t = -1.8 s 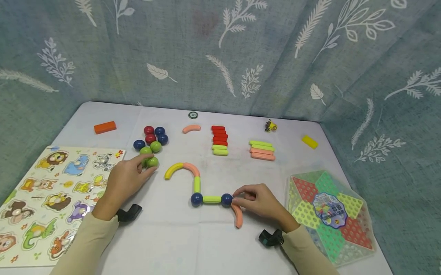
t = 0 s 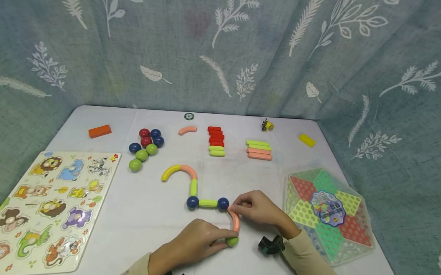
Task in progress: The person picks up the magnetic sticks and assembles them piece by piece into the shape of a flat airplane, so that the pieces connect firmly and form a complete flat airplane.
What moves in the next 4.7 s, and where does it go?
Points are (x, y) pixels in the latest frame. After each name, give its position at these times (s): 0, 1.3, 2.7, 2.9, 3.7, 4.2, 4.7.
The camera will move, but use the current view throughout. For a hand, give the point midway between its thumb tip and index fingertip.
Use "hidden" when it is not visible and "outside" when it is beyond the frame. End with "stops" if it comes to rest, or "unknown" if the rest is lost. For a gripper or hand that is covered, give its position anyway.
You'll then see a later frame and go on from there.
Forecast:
green magnetic ball: (232, 240) (233, 232) stops
long pink magnetic stick: (260, 156) (260, 156) (255, 166) (252, 168) (202, 214) (209, 231) (210, 231)
left hand: (224, 240) (215, 206) (241, 166) (237, 169) (188, 216) (194, 232) (196, 233)
right hand: (224, 209) (230, 236) (228, 231) stops

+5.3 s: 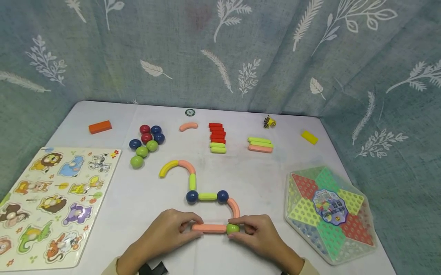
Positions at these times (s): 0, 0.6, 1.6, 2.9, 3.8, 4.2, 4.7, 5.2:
green magnetic ball: (136, 162) (136, 162) (135, 165) (186, 231) (192, 224) (191, 224) stops
left hand: (195, 229) (165, 195) (127, 164) (178, 230) (194, 224) (183, 224) stops
right hand: (222, 228) (223, 229) (223, 229) (222, 229) (226, 221) (227, 215) (216, 153) (215, 157)

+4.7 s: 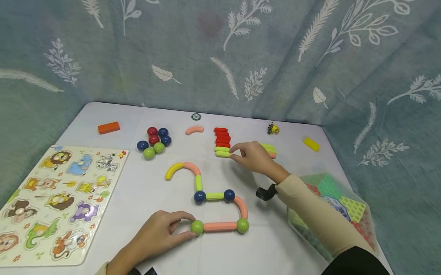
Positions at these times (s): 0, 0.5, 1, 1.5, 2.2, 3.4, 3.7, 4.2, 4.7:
magnetic stick and ball assembly: (207, 190) (207, 190) (207, 190) (207, 190) (207, 190) (207, 190) (209, 185) (217, 179) (222, 180)
long pink magnetic stick: (220, 227) (220, 227) (220, 227) (220, 227) (220, 227) (220, 227) (226, 220) (234, 209) (239, 212)
green magnetic ball: (197, 228) (196, 227) (197, 227) (197, 227) (198, 228) (198, 227) (199, 224) (210, 215) (215, 218)
short lime magnetic stick: (223, 154) (225, 159) (227, 172) (228, 169) (206, 206) (199, 210) (201, 208) (210, 200) (215, 202)
right hand: (222, 156) (220, 161) (220, 174) (219, 172) (198, 206) (196, 215) (198, 232) (202, 216) (208, 219)

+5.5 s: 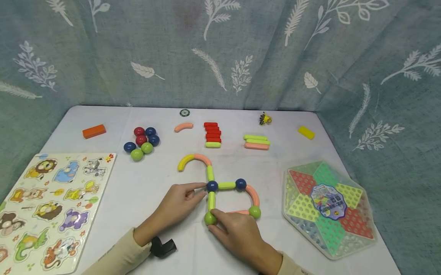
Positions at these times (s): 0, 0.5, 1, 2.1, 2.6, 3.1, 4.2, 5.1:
short lime magnetic stick: (213, 144) (213, 144) (214, 145) (185, 171) (183, 175) stops
green magnetic ball: (137, 154) (137, 154) (137, 154) (137, 154) (137, 154) (137, 154) (137, 155) (175, 197)
left hand: (200, 188) (201, 169) (202, 144) (178, 172) (175, 182) (177, 176) (130, 155) (169, 197)
right hand: (202, 220) (204, 219) (204, 219) (204, 219) (204, 219) (203, 219) (175, 166) (174, 167)

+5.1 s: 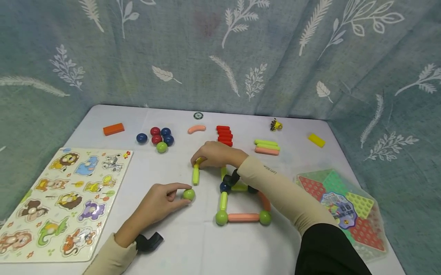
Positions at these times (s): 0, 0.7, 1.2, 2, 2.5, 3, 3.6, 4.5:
green magnetic ball: (189, 195) (195, 188) stops
left hand: (183, 195) (189, 188) (187, 188) (188, 189) (189, 189) (182, 184) (190, 148) (215, 144)
right hand: (188, 166) (189, 166) (199, 175) (212, 219) (215, 218) (195, 192) (187, 187) (187, 187)

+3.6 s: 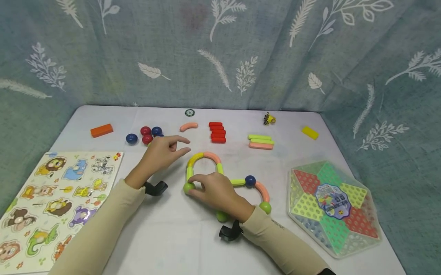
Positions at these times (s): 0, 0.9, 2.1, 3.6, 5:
short red magnetic stick: (218, 141) (219, 140) (173, 189) stops
green magnetic ball: (153, 147) (153, 147) (153, 147) (153, 146) (158, 188)
left hand: (182, 147) (207, 141) (162, 190) (145, 146) (151, 188)

